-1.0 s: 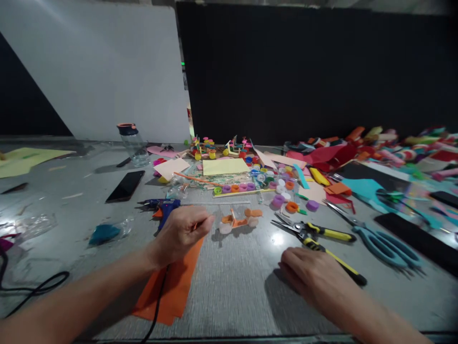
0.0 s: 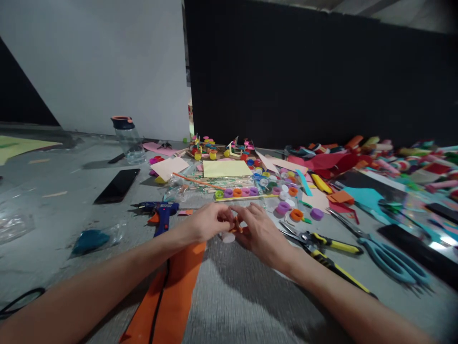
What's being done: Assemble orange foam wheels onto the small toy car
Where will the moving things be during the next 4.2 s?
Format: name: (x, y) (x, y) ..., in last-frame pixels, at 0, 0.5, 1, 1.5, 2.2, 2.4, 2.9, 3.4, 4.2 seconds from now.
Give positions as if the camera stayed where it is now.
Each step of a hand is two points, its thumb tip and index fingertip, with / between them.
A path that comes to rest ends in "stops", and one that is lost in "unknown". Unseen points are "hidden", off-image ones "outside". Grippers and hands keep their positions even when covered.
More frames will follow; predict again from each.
left hand: (233, 225)/(235, 228) (232, 227)/(231, 233) (231, 226)/(232, 233) (234, 228)/(233, 225) (236, 229)/(235, 230) (237, 229)/(233, 231) (233, 220)/(227, 223) (236, 225)/(232, 233) (232, 223)/(231, 230)
right hand: (237, 229)/(228, 211) (236, 230)/(226, 209) (236, 232)/(228, 210) (239, 232)/(230, 210) (239, 230)/(230, 212) (239, 230)/(230, 214) (239, 229)/(235, 220) (238, 231)/(234, 221) (236, 228)/(231, 217)

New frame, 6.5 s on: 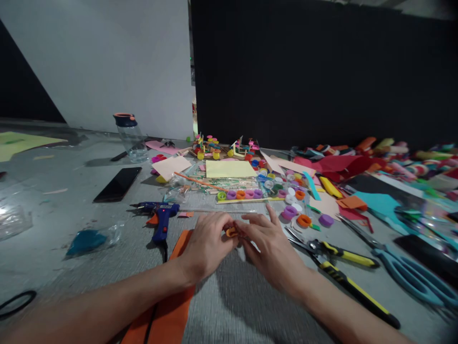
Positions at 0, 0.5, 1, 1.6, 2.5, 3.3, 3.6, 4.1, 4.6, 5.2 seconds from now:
small orange toy car with white wheels: (237, 233) (237, 233) (239, 235) (234, 235) (238, 235) (240, 233) (238, 237) (248, 237) (254, 247) (255, 245)
left hand: (234, 235)/(232, 235) (233, 236)/(233, 233) (232, 225)/(234, 229) (228, 246)/(241, 238) (234, 247)/(238, 240) (228, 239)/(243, 231) (231, 242)/(241, 243) (238, 242)/(251, 243) (246, 252)/(256, 263) (244, 254)/(253, 266)
right hand: (243, 237)/(233, 229) (243, 237)/(234, 226) (244, 238)/(235, 228) (242, 238)/(234, 236) (239, 244)/(239, 225) (241, 233)/(241, 237) (246, 231)/(242, 236) (263, 227)/(259, 233) (257, 246)/(256, 256) (259, 244)/(260, 256)

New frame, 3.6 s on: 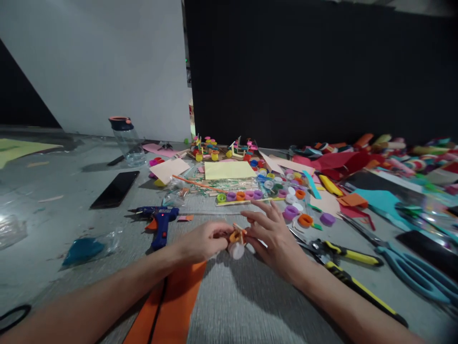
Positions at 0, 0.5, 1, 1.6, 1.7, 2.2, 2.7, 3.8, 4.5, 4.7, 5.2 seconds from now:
small orange toy car with white wheels: (239, 240) (250, 240) (256, 249) stops
left hand: (232, 245)/(243, 246) (239, 245)/(252, 246) (248, 255)/(258, 266) (245, 257)/(256, 269) (245, 257)/(255, 269) (249, 255)/(258, 267) (257, 249)/(260, 252) (264, 253)/(264, 256) (259, 251)/(260, 254) stops
right hand: (247, 233)/(243, 238) (264, 229)/(260, 236) (259, 249)/(258, 259) (261, 246)/(263, 258) (261, 246)/(263, 259) (268, 241)/(265, 254) (266, 255)/(269, 274) (265, 250)/(264, 264) (260, 257)/(261, 271) (258, 255)/(261, 269) (257, 257)/(263, 275)

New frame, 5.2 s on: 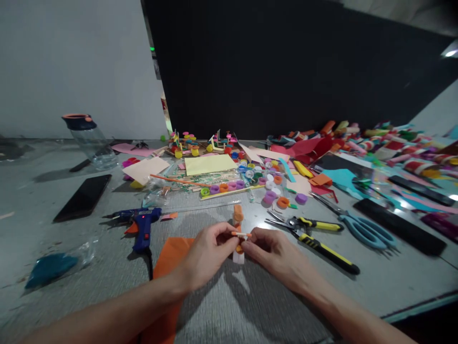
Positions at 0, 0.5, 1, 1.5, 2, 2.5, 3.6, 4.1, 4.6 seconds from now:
small orange toy car with white wheels: (238, 235) (237, 237) (238, 237) (234, 232) (238, 221) (227, 226) (232, 224) stops
left hand: (242, 239)/(245, 241) (242, 239)/(244, 240) (233, 243)/(241, 241) (238, 267)/(234, 245) (225, 233)/(225, 218) (230, 233)/(229, 224) stops
right hand: (241, 242)/(247, 257) (243, 240)/(251, 257) (250, 250)/(247, 256) (241, 258)/(243, 268) (254, 216)/(253, 203) (228, 232)/(227, 232) (235, 230)/(229, 220) (233, 230)/(223, 220) (247, 211)/(243, 204)

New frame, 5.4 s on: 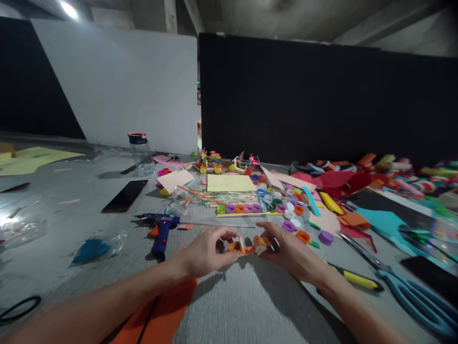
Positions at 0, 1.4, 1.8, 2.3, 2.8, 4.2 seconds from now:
small orange toy car with white wheels: (248, 247) (246, 254) (246, 255) (245, 254) (245, 255) (242, 257)
left hand: (236, 252)/(238, 240) (234, 244)/(238, 247) (237, 259)/(236, 252) (234, 256)/(236, 247) (227, 245)/(230, 250) (234, 253)/(234, 259)
right hand: (264, 252)/(256, 227) (265, 262)/(269, 260) (265, 261)/(268, 261) (263, 261)/(267, 261) (263, 263)/(261, 252) (242, 257)/(235, 257)

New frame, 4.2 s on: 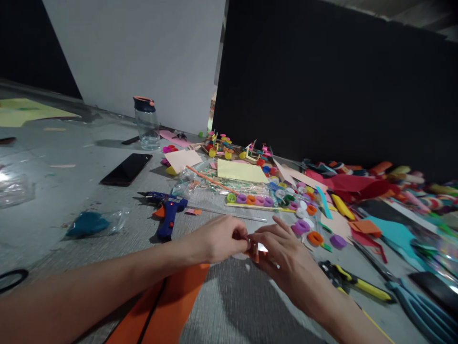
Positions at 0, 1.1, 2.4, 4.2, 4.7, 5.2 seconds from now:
small orange toy car with white wheels: (258, 252) (258, 254) (258, 255) hidden hidden (266, 269)
left hand: (249, 247)/(247, 253) (247, 254)/(245, 251) (251, 260)/(246, 255) unknown

